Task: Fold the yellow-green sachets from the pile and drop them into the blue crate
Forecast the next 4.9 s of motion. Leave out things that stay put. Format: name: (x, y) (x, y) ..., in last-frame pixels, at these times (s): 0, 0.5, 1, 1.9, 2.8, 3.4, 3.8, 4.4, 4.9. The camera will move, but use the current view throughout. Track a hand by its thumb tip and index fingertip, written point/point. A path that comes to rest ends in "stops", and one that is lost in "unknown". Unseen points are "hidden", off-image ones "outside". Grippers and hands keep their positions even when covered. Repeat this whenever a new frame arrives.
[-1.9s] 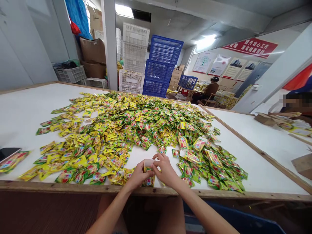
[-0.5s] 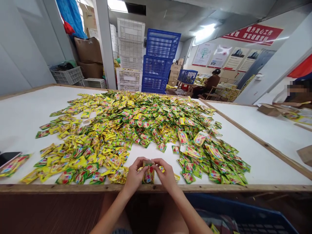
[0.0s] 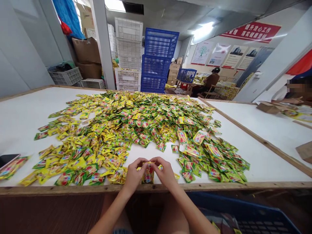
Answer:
small yellow-green carton: (148, 173) (147, 175) (228, 224) hidden hidden hidden hidden hidden hidden
small yellow-green carton: (191, 151) (191, 151) (193, 151) (137, 169) (142, 174) (145, 173) (145, 173) (143, 173) (145, 170)
bunch of yellow-green sachets: hidden hidden (188, 165) (189, 167) (168, 173) (150, 159) (148, 155) (144, 160) hidden
left hand: (148, 164)/(150, 163) (147, 168)/(150, 166) (144, 166)/(144, 162) (141, 160)/(140, 155) (150, 164)/(150, 159) (158, 171)/(155, 162) (157, 169)/(153, 165) (155, 172)/(151, 160) (152, 168)/(147, 153)
right hand: (152, 164)/(150, 163) (152, 167)/(150, 166) (198, 158)/(198, 149) (190, 168)/(192, 165) (166, 178)/(165, 168) (152, 156)/(150, 154) (151, 153)/(149, 150) (148, 162)/(144, 155) (149, 165)/(148, 166)

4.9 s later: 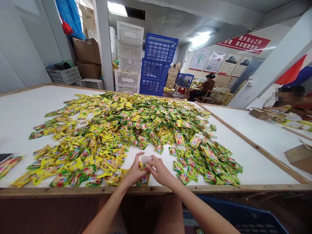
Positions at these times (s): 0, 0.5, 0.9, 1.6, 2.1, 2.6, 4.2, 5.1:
small yellow-green carton: (144, 172) (142, 174) (141, 175) (159, 175) hidden hidden hidden hidden
small yellow-green carton: (179, 140) (179, 140) (179, 140) (179, 140) (179, 138) (144, 164) (130, 171) (137, 170)
left hand: (151, 169)/(145, 155) (144, 169)/(142, 168) (143, 167)/(143, 166) (138, 167)/(139, 161) (139, 170)/(140, 166) (146, 166)/(147, 163) (134, 166)/(134, 161) (144, 165)/(144, 163)
right hand: (147, 166)/(146, 168) (147, 164)/(145, 165) (145, 167)/(144, 166) (164, 167)/(161, 168) (176, 143)/(184, 138) (159, 143)/(153, 135) unknown

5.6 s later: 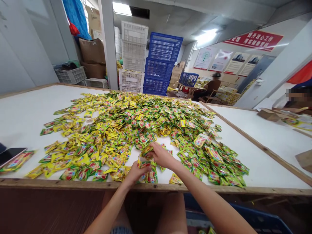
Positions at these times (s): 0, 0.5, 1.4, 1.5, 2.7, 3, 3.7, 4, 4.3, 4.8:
small yellow-green carton: (145, 169) (144, 171) (143, 170) (142, 170) (158, 171) hidden hidden hidden hidden hidden
small yellow-green carton: (200, 140) (200, 140) (200, 140) (200, 140) (200, 140) (200, 140) (158, 161) (145, 166) (138, 166) (138, 168)
bunch of yellow-green sachets: (147, 151) (143, 156) hidden hidden hidden hidden hidden hidden hidden hidden
left hand: (152, 168)/(151, 164) (151, 167)/(150, 165) (143, 164)/(141, 161) (142, 164)/(142, 163) (141, 165)/(142, 158) (142, 166)/(143, 164) (153, 164)/(153, 155) (148, 165)/(146, 158) (141, 164)/(138, 157) (142, 165)/(141, 160)
right hand: (152, 153)/(150, 153) (145, 158)/(143, 153) (147, 163)/(145, 163) (146, 162)/(144, 164) (163, 166)/(160, 165) (203, 158)/(202, 157) (158, 177)/(157, 179) (156, 172)/(159, 174) (162, 165)/(167, 157) unknown

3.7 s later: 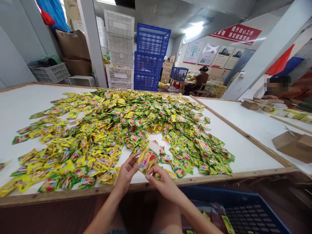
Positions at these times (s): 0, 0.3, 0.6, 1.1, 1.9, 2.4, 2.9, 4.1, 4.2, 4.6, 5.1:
small yellow-green carton: (148, 159) (134, 167) (127, 167) (127, 169) (133, 171) (132, 172) (130, 173) (142, 172) (142, 172) (142, 173) (142, 174)
bunch of yellow-green sachets: hidden (152, 156) (154, 157) (148, 155) (134, 153) (132, 156) (132, 159) hidden hidden hidden hidden
left hand: (141, 164)/(141, 154) (137, 166)/(135, 158) (130, 165)/(127, 157) (131, 166)/(130, 160) (141, 166)/(141, 167) (140, 165)/(140, 166) (139, 165)/(139, 165) (141, 163)/(144, 161) (141, 163)/(143, 159) (142, 163)/(144, 162) (142, 166)/(144, 163)
right hand: (147, 177)/(146, 179) (146, 171)/(149, 173) (154, 162)/(158, 154) unknown

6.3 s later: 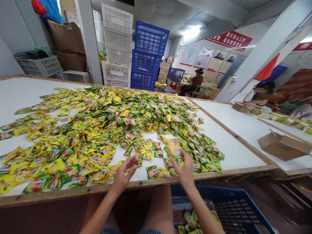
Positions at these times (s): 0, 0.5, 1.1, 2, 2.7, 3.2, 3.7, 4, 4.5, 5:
small yellow-green carton: (173, 147) (124, 168) (125, 172) (133, 169) (133, 173) (135, 171) (133, 169) (130, 169) (131, 170) (130, 173)
bunch of yellow-green sachets: (163, 172) (162, 171) (150, 172) (147, 163) (138, 155) (139, 158) hidden hidden hidden hidden
left hand: (136, 167)/(137, 158) (131, 164)/(134, 161) (132, 165)/(134, 163) (139, 166)/(140, 161) (145, 169)/(143, 170) (145, 168)/(143, 171) (143, 168)/(142, 160) (135, 164)/(130, 156) (133, 163)/(132, 162) (132, 163)/(134, 162)
right hand: (173, 160)/(180, 151) (163, 171)/(166, 171) (154, 170)/(152, 169) (145, 162)/(145, 160) (143, 153)/(139, 154) (144, 157)/(140, 155) (138, 164)/(137, 169) (140, 165)/(141, 159) (138, 161)/(137, 160) (136, 162)/(135, 163)

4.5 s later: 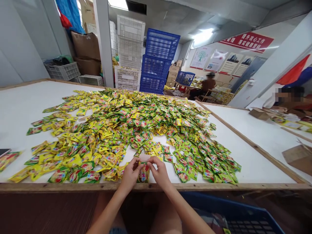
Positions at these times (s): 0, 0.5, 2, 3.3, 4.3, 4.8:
small yellow-green carton: hidden hidden (180, 122) (130, 170) (131, 168) (132, 168)
bunch of yellow-green sachets: hidden hidden hidden (145, 166) (157, 170) (157, 169)
left hand: (144, 164)/(143, 163) (144, 164)/(145, 163) (143, 166)/(144, 166) (133, 162)/(135, 159) (135, 162)/(136, 160) (137, 162)/(137, 159)
right hand: (149, 162)/(147, 162) (148, 164)/(146, 164) (180, 127)/(184, 119) (146, 175)/(137, 172) (157, 172)/(160, 171) (156, 167)/(159, 165)

